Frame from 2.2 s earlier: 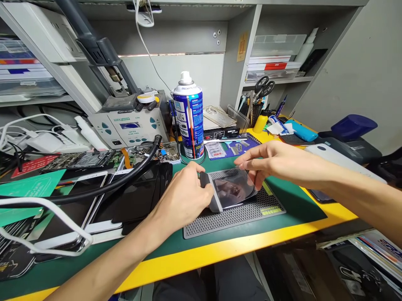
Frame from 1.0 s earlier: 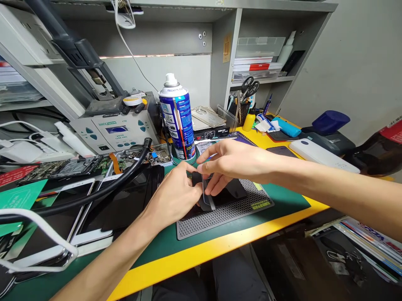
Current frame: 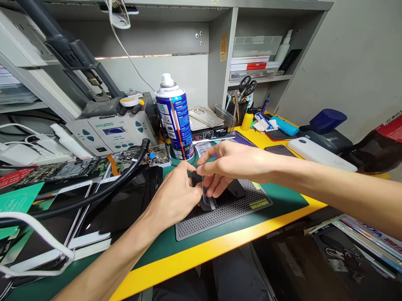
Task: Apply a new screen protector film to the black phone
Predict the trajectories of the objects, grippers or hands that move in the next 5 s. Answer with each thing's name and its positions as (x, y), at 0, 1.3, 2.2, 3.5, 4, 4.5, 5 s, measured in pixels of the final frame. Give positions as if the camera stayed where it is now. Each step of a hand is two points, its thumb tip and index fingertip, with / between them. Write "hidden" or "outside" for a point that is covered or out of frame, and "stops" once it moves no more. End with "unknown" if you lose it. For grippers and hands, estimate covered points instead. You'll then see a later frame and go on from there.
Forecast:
black squeegee with gray felt edge: (203, 194) (207, 190) (206, 192) (211, 190) (214, 189) (218, 188) (219, 188)
clear screen protector film: (212, 189) (215, 187) (223, 189) stops
left hand: (202, 185)/(200, 178) (205, 184)/(201, 174) (207, 182)/(201, 173) (213, 181)/(206, 172) (215, 181)/(209, 172) (220, 180)/(213, 173) (221, 180)/(213, 171)
right hand: (199, 174)/(198, 173) (207, 164)/(211, 168) (257, 180)/(245, 172) (267, 209)/(255, 192) (271, 224)/(263, 229) (274, 227)/(264, 239) (277, 227)/(269, 239)

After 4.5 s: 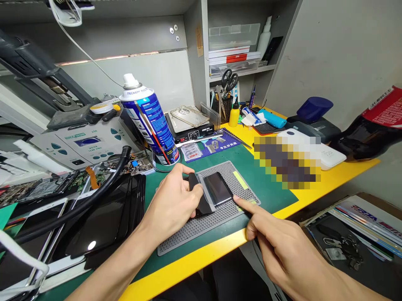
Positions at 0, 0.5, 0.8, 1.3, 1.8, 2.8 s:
black squeegee with gray felt edge: (201, 194) (203, 193) (205, 193) (209, 192) (213, 190) (217, 188)
left hand: (203, 185)/(196, 177) (204, 184)/(197, 175) (207, 184)/(199, 174) (212, 182)/(203, 173) (214, 181)/(207, 172) (219, 179)/(210, 171)
right hand: (262, 231)/(251, 244) (264, 230)/(256, 245) (268, 233)/(258, 247) (269, 236)/(258, 248) (269, 241)/(258, 251) (270, 244)/(258, 252)

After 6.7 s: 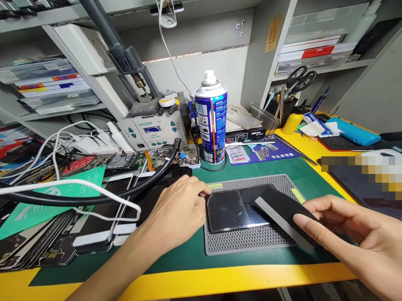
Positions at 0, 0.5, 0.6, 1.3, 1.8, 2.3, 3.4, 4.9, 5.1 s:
black squeegee with gray felt edge: (286, 214) (282, 207) (282, 208) (274, 207) (268, 210) stops
left hand: (196, 197)/(210, 198) (197, 194)/(212, 197) (198, 194)/(212, 197) (211, 230)/(216, 190) (208, 232)/(206, 191) (209, 231)/(201, 202) (206, 226)/(197, 203) (208, 233)/(202, 213) (207, 235)/(201, 215)
right hand: (293, 218)/(298, 210) (279, 206)/(307, 220) (277, 206)/(310, 222) (273, 199)/(303, 218) (220, 189)/(213, 194) (209, 192)/(207, 200) (205, 192)/(207, 199) (213, 192)/(207, 200) (213, 192)/(206, 200)

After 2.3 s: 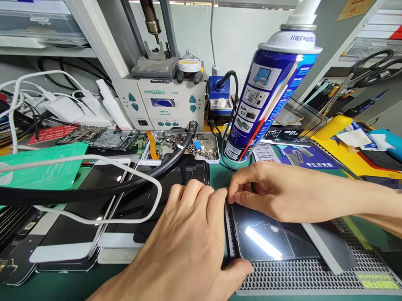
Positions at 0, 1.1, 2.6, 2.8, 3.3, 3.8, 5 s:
left hand: (237, 257)/(229, 216) (233, 249)/(224, 217) (238, 262)/(227, 230) (238, 266)/(227, 233) (233, 258)/(223, 233) (238, 254)/(223, 229) (213, 254)/(230, 232)
right hand: (243, 204)/(238, 214) (237, 203)/(238, 213) (249, 205)/(238, 214) (249, 206)/(235, 213) (253, 200)/(239, 208) stops

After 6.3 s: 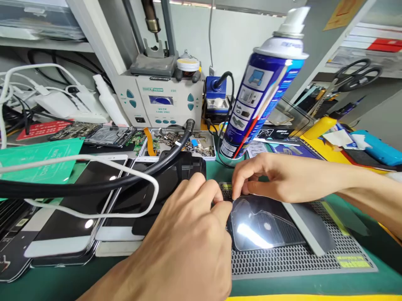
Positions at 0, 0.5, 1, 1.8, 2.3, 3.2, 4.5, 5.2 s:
black squeegee with gray felt edge: (308, 225) (308, 225) (310, 220) (320, 222) (321, 226) (325, 235) (311, 237) (320, 227)
clear screen protector film: (265, 223) (267, 220) (268, 220) (270, 218) (271, 220) (279, 222) (262, 218) (264, 218)
left hand: (219, 229)/(228, 229) (244, 204)/(234, 220) (258, 201)/(241, 223) (282, 195)/(255, 180) (303, 198)/(287, 184) (323, 199)/(311, 206) (307, 201)/(293, 195) (314, 204)/(293, 199)
right hand: (248, 195)/(234, 205) (308, 192)/(299, 186) (313, 235)/(318, 226) (313, 212)/(332, 222) (308, 219)/(345, 231) (306, 217)/(343, 228) (286, 215)/(323, 226) (301, 214)/(333, 222)

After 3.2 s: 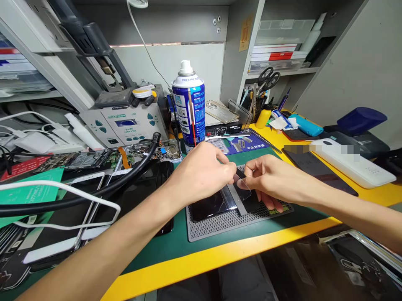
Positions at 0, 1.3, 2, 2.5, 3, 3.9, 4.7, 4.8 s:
black squeegee with gray felt edge: (243, 193) (232, 196) (240, 188) (228, 197) (228, 190) (219, 193) (212, 196) (210, 196)
clear screen protector film: (227, 196) (219, 196) (221, 197) (217, 200) (205, 200) stops
left hand: (234, 169)/(234, 176) (224, 173)/(227, 172) (229, 173)/(226, 175) (227, 172)/(224, 168) (319, 267)/(312, 238) (313, 249)/(284, 204) (313, 255)/(286, 204) (312, 254)/(284, 204)
right hand: (239, 186)/(256, 186) (224, 187)/(241, 187) (234, 184)/(250, 184) (227, 187)/(239, 187) (226, 185)/(239, 188) (221, 188)/(233, 191) (212, 189)/(224, 193) (211, 190)/(222, 193)

